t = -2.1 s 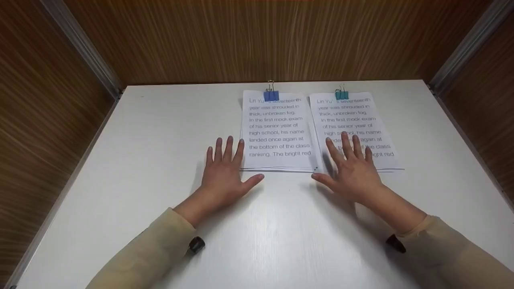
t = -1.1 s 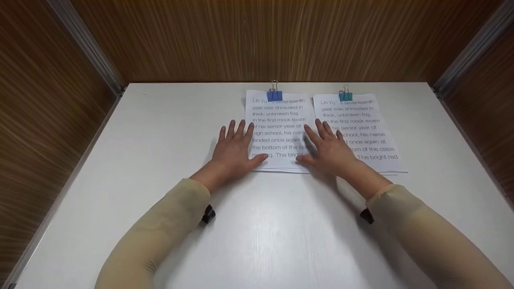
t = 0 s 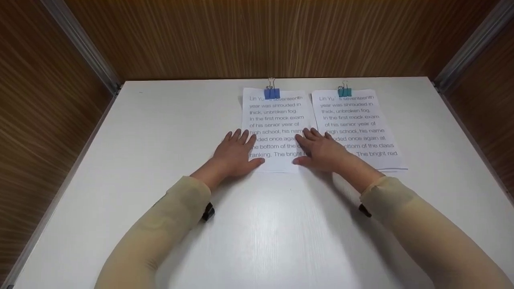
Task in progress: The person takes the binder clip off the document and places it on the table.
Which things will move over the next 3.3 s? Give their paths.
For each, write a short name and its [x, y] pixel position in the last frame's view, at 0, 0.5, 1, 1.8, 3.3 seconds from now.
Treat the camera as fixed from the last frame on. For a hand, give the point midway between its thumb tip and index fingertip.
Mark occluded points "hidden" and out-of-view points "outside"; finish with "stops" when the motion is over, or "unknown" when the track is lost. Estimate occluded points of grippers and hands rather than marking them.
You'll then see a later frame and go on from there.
blue binder clip: [271, 93] [271, 99] [271, 105] [271, 115] [273, 131]
stack of printed white pages: [279, 130] [277, 136] [276, 146] [276, 157] [282, 178]

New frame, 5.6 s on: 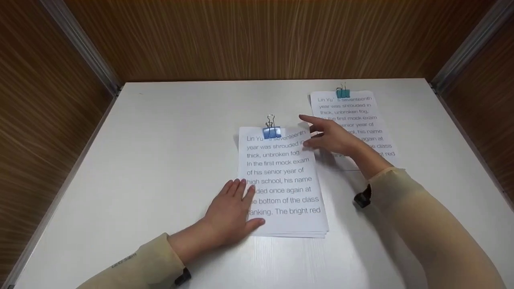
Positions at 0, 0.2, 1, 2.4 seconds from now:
left hand: [263, 200] [263, 200] [264, 201] [264, 99]
right hand: [305, 129] [305, 131] [307, 126] [317, 132]

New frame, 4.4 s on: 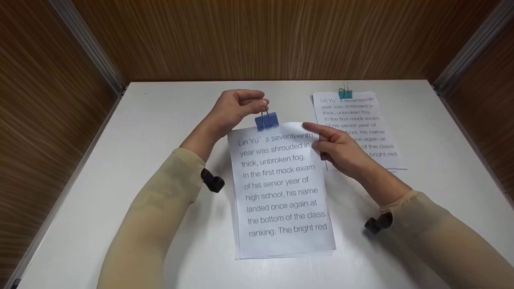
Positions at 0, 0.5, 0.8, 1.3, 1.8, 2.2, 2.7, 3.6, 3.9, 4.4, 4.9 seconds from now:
blue binder clip: [267, 120] [235, 113] [206, 120] [177, 135] [174, 144] [172, 145] stops
left hand: [270, 98] [235, 93] [207, 102] [174, 117] [171, 126] [172, 127] [169, 125] [196, 115] [226, 129] [243, 148] [258, 171]

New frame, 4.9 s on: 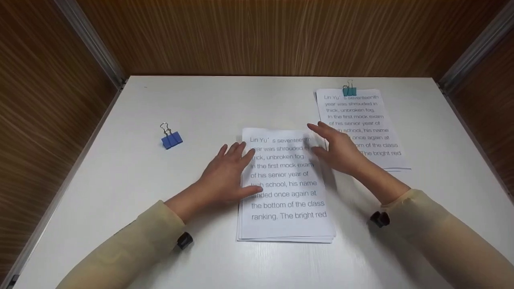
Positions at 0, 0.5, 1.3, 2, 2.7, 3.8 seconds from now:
stack of printed white pages: [284, 181] [284, 181] [277, 175] [244, 165] [222, 164] [219, 164]
left hand: [262, 167] [266, 182] [259, 179] [228, 170] [207, 169] [203, 168]
right hand: [315, 136] [310, 174] [306, 181] [272, 172] unknown

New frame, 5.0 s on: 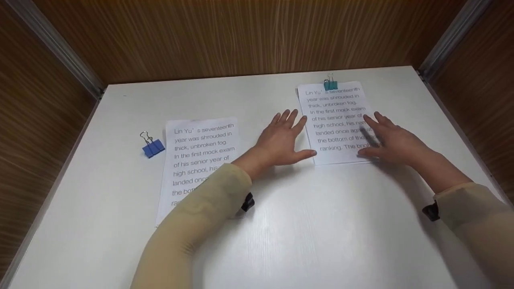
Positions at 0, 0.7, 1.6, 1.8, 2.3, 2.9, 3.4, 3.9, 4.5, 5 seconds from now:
printed document with teal clip: [337, 122] [337, 122] [337, 122] [337, 122] [328, 130] [315, 139] [306, 148] [301, 155] [294, 164] [292, 167]
left hand: [315, 132] [331, 144] [329, 145] [327, 146] [318, 153] [304, 166] [295, 177] [290, 185] [284, 195] [283, 199]
right hand: [364, 133] [361, 141] [361, 141] [360, 143] [351, 150] [340, 161] [332, 171] [327, 179] [322, 187] [320, 191]

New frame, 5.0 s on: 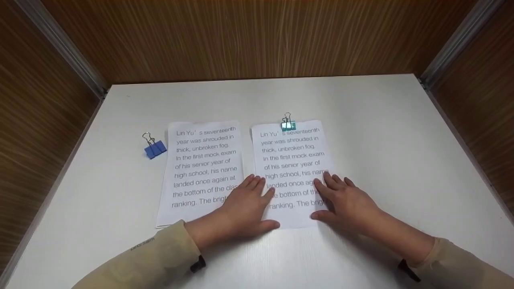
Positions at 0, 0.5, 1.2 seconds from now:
left hand: [282, 203] [274, 156] [269, 129]

